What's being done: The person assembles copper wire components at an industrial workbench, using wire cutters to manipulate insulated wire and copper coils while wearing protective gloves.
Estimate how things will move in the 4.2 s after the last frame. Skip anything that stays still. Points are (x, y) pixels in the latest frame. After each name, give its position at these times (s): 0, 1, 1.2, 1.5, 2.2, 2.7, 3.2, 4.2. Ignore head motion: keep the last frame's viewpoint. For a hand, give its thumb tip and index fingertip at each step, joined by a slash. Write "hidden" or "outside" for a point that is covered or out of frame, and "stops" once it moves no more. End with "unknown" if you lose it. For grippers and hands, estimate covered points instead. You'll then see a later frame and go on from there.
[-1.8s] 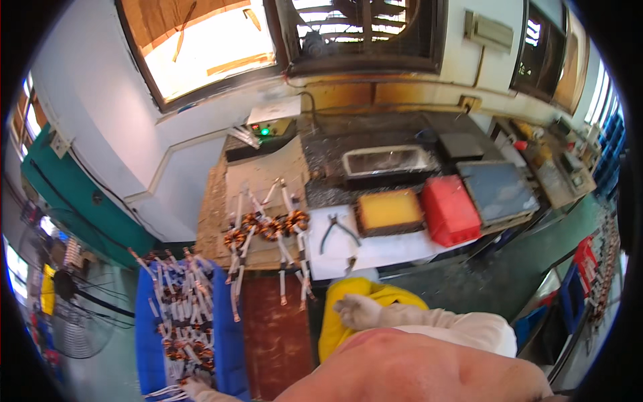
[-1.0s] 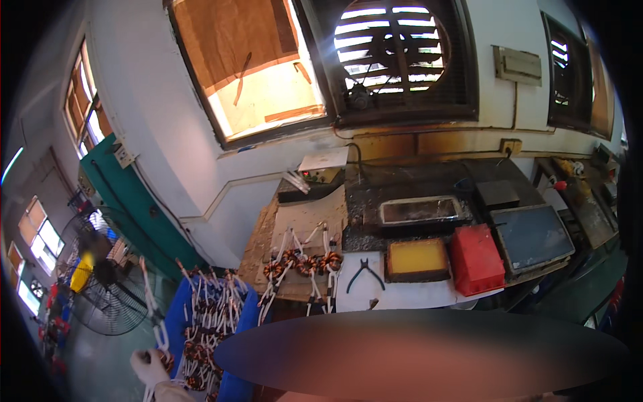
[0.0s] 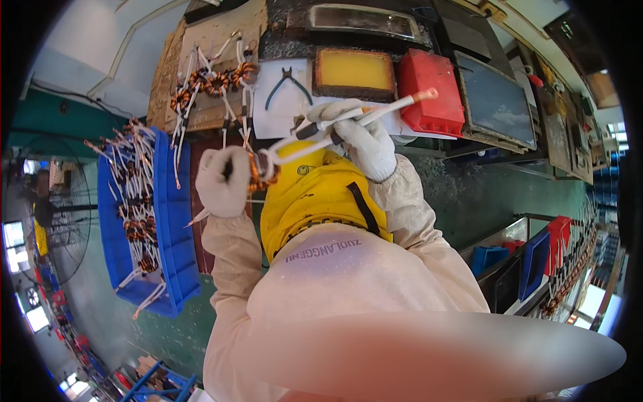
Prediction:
copper toroidal coil with white leads: (255, 171) (329, 136) (337, 135) (338, 140) (338, 145) (359, 133) (370, 104) (411, 71)
left hand: (242, 155)/(240, 151) (236, 155)/(225, 142) (211, 146)/(212, 137) (239, 154)/(239, 151) (295, 164)/(291, 138) (265, 144)/(284, 133) (357, 122)/(372, 105) (407, 80)/(423, 84)
right hand: (340, 130)/(324, 114) (325, 151)/(322, 131) (336, 148)/(328, 128) (326, 157)/(325, 132) (326, 165)/(325, 147) (353, 149)/(346, 128) (366, 127)/(381, 94) (471, 74)/(466, 73)

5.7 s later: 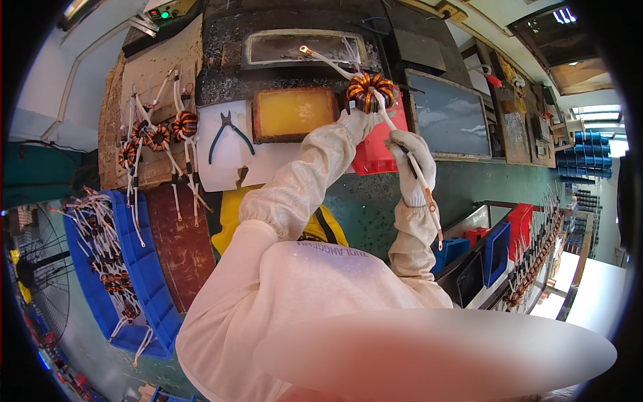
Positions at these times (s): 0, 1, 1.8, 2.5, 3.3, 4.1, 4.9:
copper toroidal coil with white leads: (370, 93) (350, 91) (360, 87) (358, 88) (361, 88) (371, 90) (366, 85)
left hand: (380, 111)/(385, 112) (352, 106)/(367, 101) (359, 95)/(376, 91) (355, 93)/(369, 90) (360, 95)/(374, 94) (371, 106)/(377, 104) (368, 86)/(374, 91)
right hand: (393, 150)/(395, 136) (375, 142)/(376, 132) (381, 135)/(384, 125) (381, 134)/(383, 120) (382, 134)/(385, 121) (398, 130)/(401, 120) (398, 109)/(401, 101)

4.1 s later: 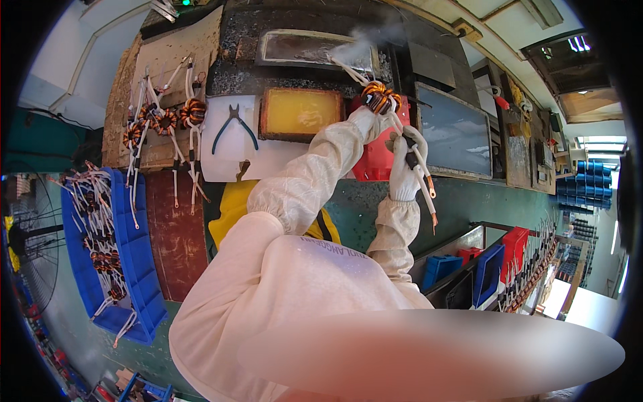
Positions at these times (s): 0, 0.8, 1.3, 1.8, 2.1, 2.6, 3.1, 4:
copper toroidal coil with white leads: (381, 98) (377, 92) (376, 92) (375, 93) (379, 97) (386, 105) (393, 124) (395, 123)
left hand: (379, 115)/(386, 113) (378, 94)/(384, 100) (379, 96)/(380, 109) (378, 103)/(378, 109) (378, 108)/(385, 110) (383, 107)/(389, 108) (386, 115)/(392, 119) (390, 134)/(400, 132)
right hand: (403, 140)/(407, 130) (406, 120)/(409, 112) (400, 119)/(405, 110) (398, 123)/(403, 113) (400, 135)/(406, 125) (404, 149)/(411, 141) (380, 189)/(390, 176) (392, 113)/(412, 94)

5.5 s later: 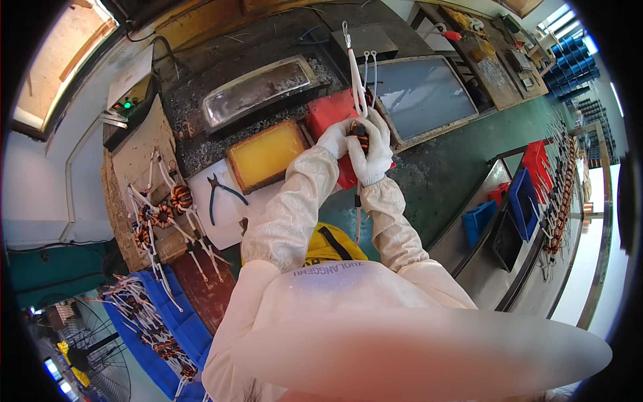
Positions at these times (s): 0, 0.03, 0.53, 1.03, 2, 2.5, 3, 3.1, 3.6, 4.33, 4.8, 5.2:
copper toroidal coil with white leads: (361, 138) (361, 138) (362, 135) (295, 133) (155, 214) stops
left hand: (355, 122)/(366, 119) (355, 121)/(366, 119) (359, 120)/(367, 116) (282, 119)/(293, 112) (165, 207)/(152, 207) (174, 210)/(155, 209) (182, 212)/(167, 218) (181, 211)/(167, 218) (178, 204)/(158, 215) (151, 322)/(150, 321) (211, 367)/(207, 369) (206, 361)/(206, 365)
right hand: (355, 139)/(363, 119) (355, 138)/(363, 119) (355, 135)/(360, 119) (356, 118)/(363, 88) (347, 131)/(346, 125) (345, 132)/(345, 126) unknown

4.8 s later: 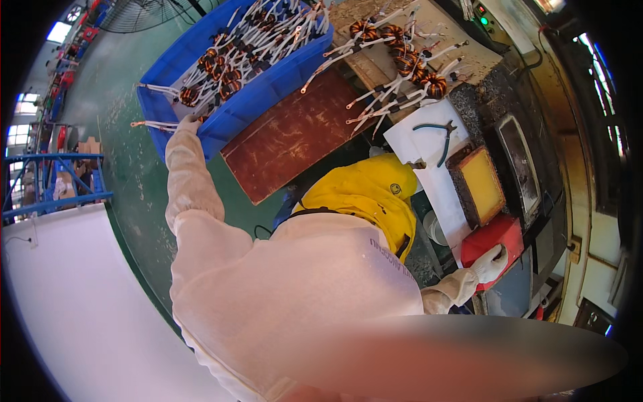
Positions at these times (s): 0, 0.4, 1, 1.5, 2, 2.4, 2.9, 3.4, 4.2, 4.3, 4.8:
copper toroidal coil with white leads: (195, 121) (193, 123) (162, 91) (353, 89) (433, 169) (430, 203) (471, 225) (450, 235) (461, 236) (461, 231) (486, 248)
left hand: (200, 122)/(194, 117) (204, 115)/(198, 115) (153, 90)/(146, 95) (316, 68)/(308, 62) (395, 118)/(393, 114) (430, 193)/(429, 183) (427, 173)/(435, 173) (429, 131)/(442, 134) (441, 159)/(452, 164) (443, 171)/(451, 178) (474, 220)/(486, 225)
right hand: (501, 247)/(504, 246) (498, 250)/(502, 250) (506, 252)/(508, 247) (426, 202)/(448, 179) (451, 278)/(446, 255) (418, 264)/(441, 219) (480, 282)/(470, 271) (464, 296)/(456, 278) (477, 290)/(471, 269) (479, 286)/(467, 273) (496, 302)/(491, 287)

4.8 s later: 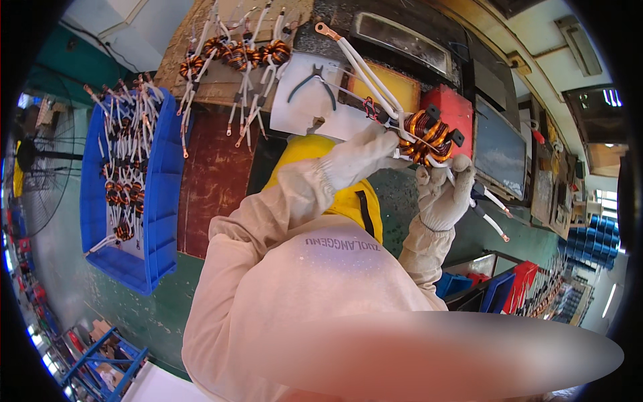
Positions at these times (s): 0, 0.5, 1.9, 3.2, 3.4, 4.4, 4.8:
copper toroidal coil with white leads: (426, 137) (451, 142) (439, 137) (469, 118) (469, 117) (461, 108) (460, 105)
left hand: (386, 127)/(407, 120) (431, 134)/(448, 144) (421, 130)/(438, 139) (461, 113)/(472, 122) (465, 113)/(476, 123) (449, 98)/(467, 110) (446, 95)/(466, 110)
right hand: (478, 173)/(460, 165) (485, 170)/(471, 164) (474, 158)/(459, 154) (475, 154)/(472, 144) (474, 153)/(469, 143) (476, 167)/(471, 156) (470, 163)/(469, 152)

